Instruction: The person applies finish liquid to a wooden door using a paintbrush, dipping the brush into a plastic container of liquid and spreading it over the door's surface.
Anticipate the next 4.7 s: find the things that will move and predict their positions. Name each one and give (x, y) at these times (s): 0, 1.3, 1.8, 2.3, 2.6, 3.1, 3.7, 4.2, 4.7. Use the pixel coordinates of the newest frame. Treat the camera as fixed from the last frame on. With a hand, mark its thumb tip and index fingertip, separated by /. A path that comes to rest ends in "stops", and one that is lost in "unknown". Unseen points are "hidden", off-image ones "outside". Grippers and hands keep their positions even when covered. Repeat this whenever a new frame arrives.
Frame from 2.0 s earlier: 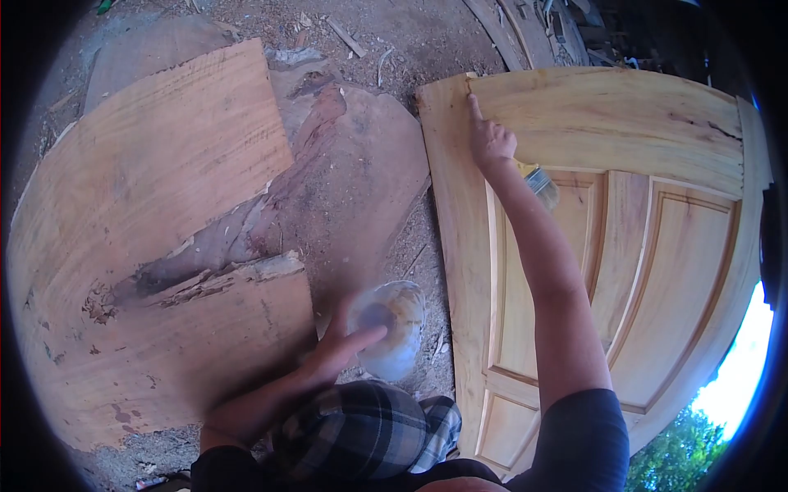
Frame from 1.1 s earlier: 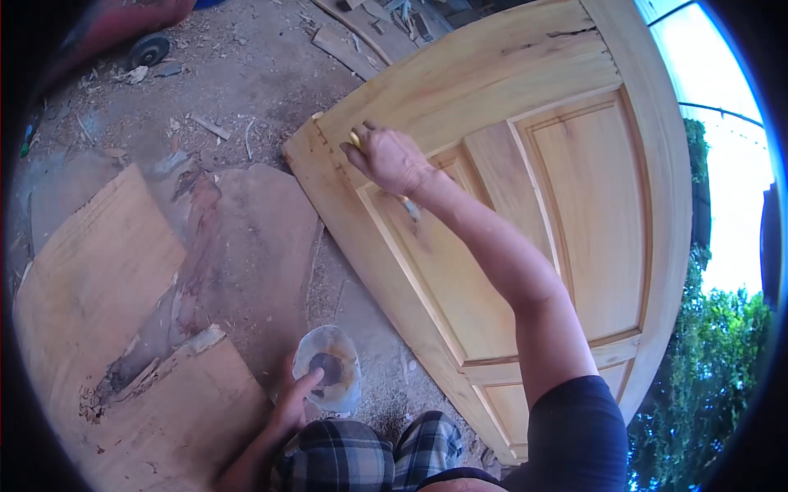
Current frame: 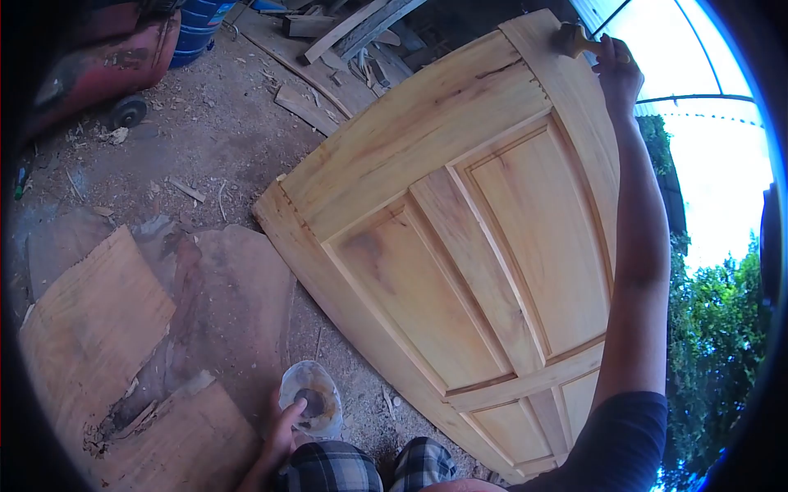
yellow-handled paintbrush: (589, 46) (612, 210) (624, 397) (666, 293) (657, 345) (654, 328) (658, 228) (527, 179) (600, 366)
translucent plastic container: (311, 400) (444, 394) (482, 421) (471, 415) (472, 414) (479, 420) (461, 409) (453, 410) (463, 427)
left hand: (300, 404)/(291, 384) (444, 395)/(434, 375) (487, 421)/(473, 406) (478, 410)/(462, 404) (479, 409)/(464, 403) (479, 416)/(473, 407) (460, 408)/(455, 397) (450, 414)/(446, 394) (461, 431)/(452, 409)
right hand: (598, 37)/(597, 37) (616, 211)/(615, 207) (629, 399)/(626, 400) (668, 296)/(665, 290) (668, 353)/(664, 350) (654, 320)/(653, 321) (642, 236)/(646, 234) (520, 191)/(521, 189) (603, 369)/(600, 368)

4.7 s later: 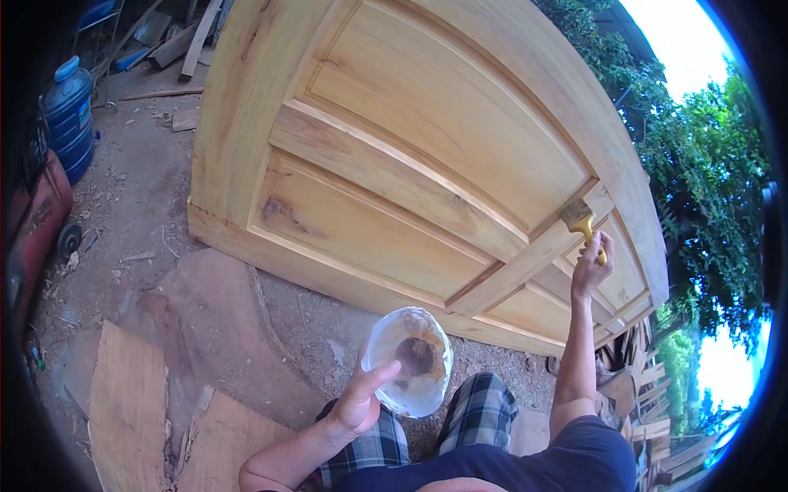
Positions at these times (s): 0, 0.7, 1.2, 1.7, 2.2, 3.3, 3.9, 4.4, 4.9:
yellow-handled paintbrush: (587, 230) (432, 173) (373, 310) (591, 94) (579, 71) (203, 126) (184, 153) (241, 105) (262, 208)
translucent plastic container: (408, 360) (350, 321) (321, 318) (372, 344) (350, 349) (319, 364) (264, 367) (241, 352) (254, 334)
left hand: (395, 370)/(397, 341) (348, 333)/(334, 313) (322, 324)/(279, 317) (366, 364)/(320, 333) (342, 365)/(314, 333) (309, 382)/(288, 336) (256, 388)/(259, 355) (229, 368)/(236, 339) (247, 348)/(245, 333)
right hand: (591, 232)/(588, 231) (469, 153)/(451, 163) (386, 302)/(379, 307) (587, 79)/(585, 81) (601, 85)/(591, 79) (196, 140)/(198, 133) (175, 187)/(175, 183) (244, 90)/(246, 86) (261, 214)/(264, 212)

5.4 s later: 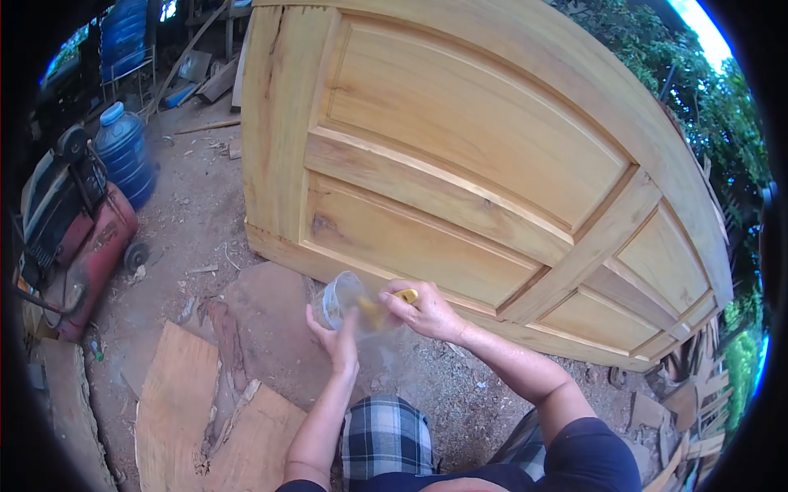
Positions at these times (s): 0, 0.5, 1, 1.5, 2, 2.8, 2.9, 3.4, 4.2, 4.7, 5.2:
yellow-handled paintbrush: (383, 306) (510, 60) (697, 203) (589, 44) (702, 234) (571, 275) (578, 272) (460, 198) (510, 181) (575, 265) (605, 315)
translucent plastic container: (348, 305) (396, 293) (486, 333) (470, 323) (488, 326) (470, 326) (468, 326) (419, 311) (352, 309) (340, 320) (434, 313)
left hand: (353, 310)/(309, 307) (396, 299)/(357, 288) (490, 342)/(452, 309) (472, 328)/(438, 302) (490, 329)/(459, 305) (468, 330)/(440, 306) (465, 329)/(437, 305) (415, 323)/(402, 302) (340, 318)/(344, 306) (346, 315)/(333, 310) (435, 315)/(412, 303)
right hand: (382, 295)/(381, 299) (508, 54)/(507, 48) (697, 197)/(697, 199) (606, 37)/(595, 34) (704, 227)/(705, 230) (564, 301)/(565, 295) (575, 294)/(578, 287) (441, 213)/(446, 209) (497, 187)/(497, 182) (276, 145)/(278, 139) (606, 314)/(605, 312)

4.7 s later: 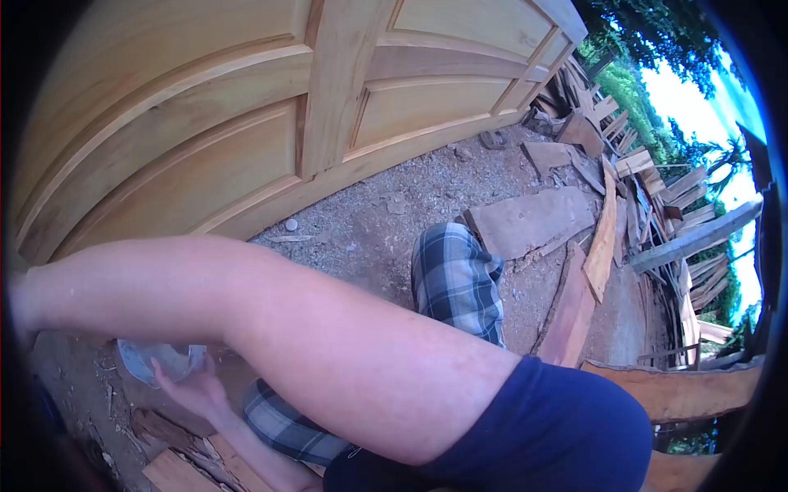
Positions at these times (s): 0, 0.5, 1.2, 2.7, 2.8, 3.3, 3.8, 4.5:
yellow-handled paintbrush: (300, 76) (417, 100) (459, 144) (566, 43) (559, 40) (477, 27) (533, 61) (516, 62)
translucent plastic container: (160, 360) (204, 270) (362, 164) (287, 191) (300, 182) (330, 184) (297, 198) (293, 200)
left hand: (151, 363)/(154, 352) (196, 283)/(185, 278) (373, 151)/(317, 159) (276, 169)/(273, 184) (292, 158)/(283, 176) (327, 161)/(309, 185) (285, 179)/(287, 198) (289, 181)/(270, 209)

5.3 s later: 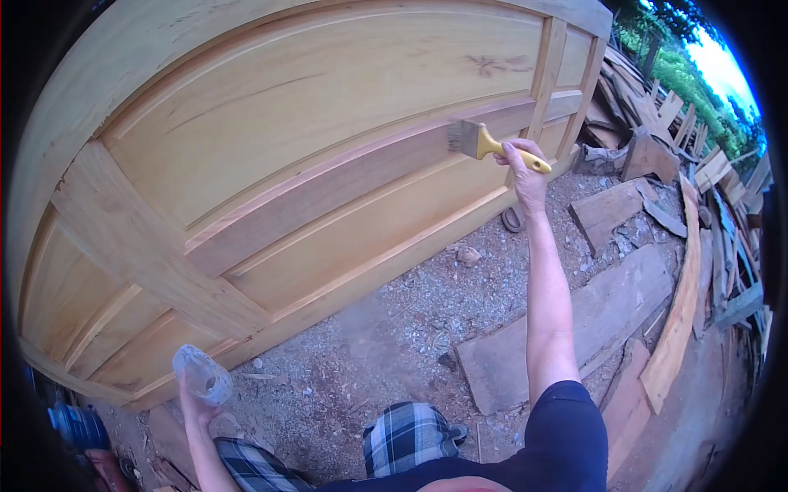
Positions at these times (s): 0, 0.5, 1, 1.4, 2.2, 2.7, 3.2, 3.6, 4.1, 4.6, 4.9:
yellow-handled paintbrush: (495, 146) (518, 150) (311, 273) (297, 344) (346, 303) (264, 368) (385, 315) (223, 392) (286, 344) (250, 360) (392, 285)
translucent plastic container: (202, 376) (197, 383) (192, 369) (183, 381) (167, 394) (167, 393) (175, 418) (184, 432) (195, 419) (199, 422) (202, 406)
left hand: (181, 372)/(203, 369) (174, 376)/(196, 374) (169, 370)/(189, 365) (158, 387)/(177, 375) (144, 404)/(161, 386) (145, 401)/(162, 386) (159, 423)/(171, 412) (169, 439)/(182, 430) (183, 425)/(195, 416) (185, 427)/(196, 418) (186, 410)/(199, 401)
right hand: (506, 145)/(505, 142) (516, 150)/(515, 149) (303, 295)/(307, 285) (308, 365)/(299, 359) (349, 309)/(350, 305) (267, 381)/(268, 376) (374, 326)/(377, 323) (234, 409)/(235, 404) (299, 370)/(295, 366) (264, 381)/(263, 375) (385, 301)/(390, 298)

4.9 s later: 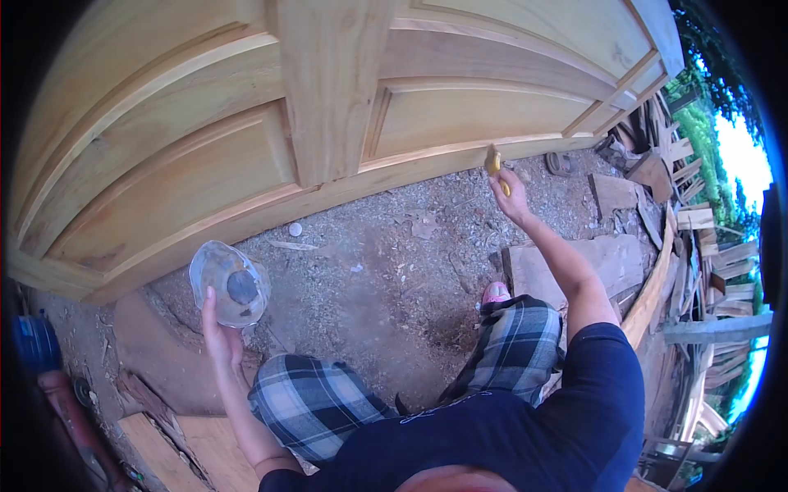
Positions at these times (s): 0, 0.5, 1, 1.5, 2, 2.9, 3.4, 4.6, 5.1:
yellow-handled paintbrush: (497, 170) (500, 171) (571, 158) (578, 156) (537, 169) (489, 179) (535, 161) (553, 154) (605, 127)
translucent plastic container: (230, 284) (360, 209) (446, 178) (480, 179) (457, 182) (445, 189) (412, 192) (454, 171) (457, 173)
brown sandal: (560, 162) (560, 162) (568, 165) (595, 188) stops
left hand: (207, 291)/(219, 279) (350, 197)/(332, 190) (453, 154)/(424, 164) (487, 158)/(462, 164) (466, 162)/(439, 170) (451, 171)/(425, 175) (416, 175)/(387, 182) (461, 152)/(432, 161) (465, 156)/(435, 164)
right hand: (486, 182)/(488, 181) (506, 193)/(504, 189) (568, 160)/(567, 162) (575, 155)/(574, 155) (540, 171)/(536, 171) (492, 186)/(487, 187) (527, 160)/(528, 164) (555, 163)/(553, 165) (612, 140)/(608, 133)

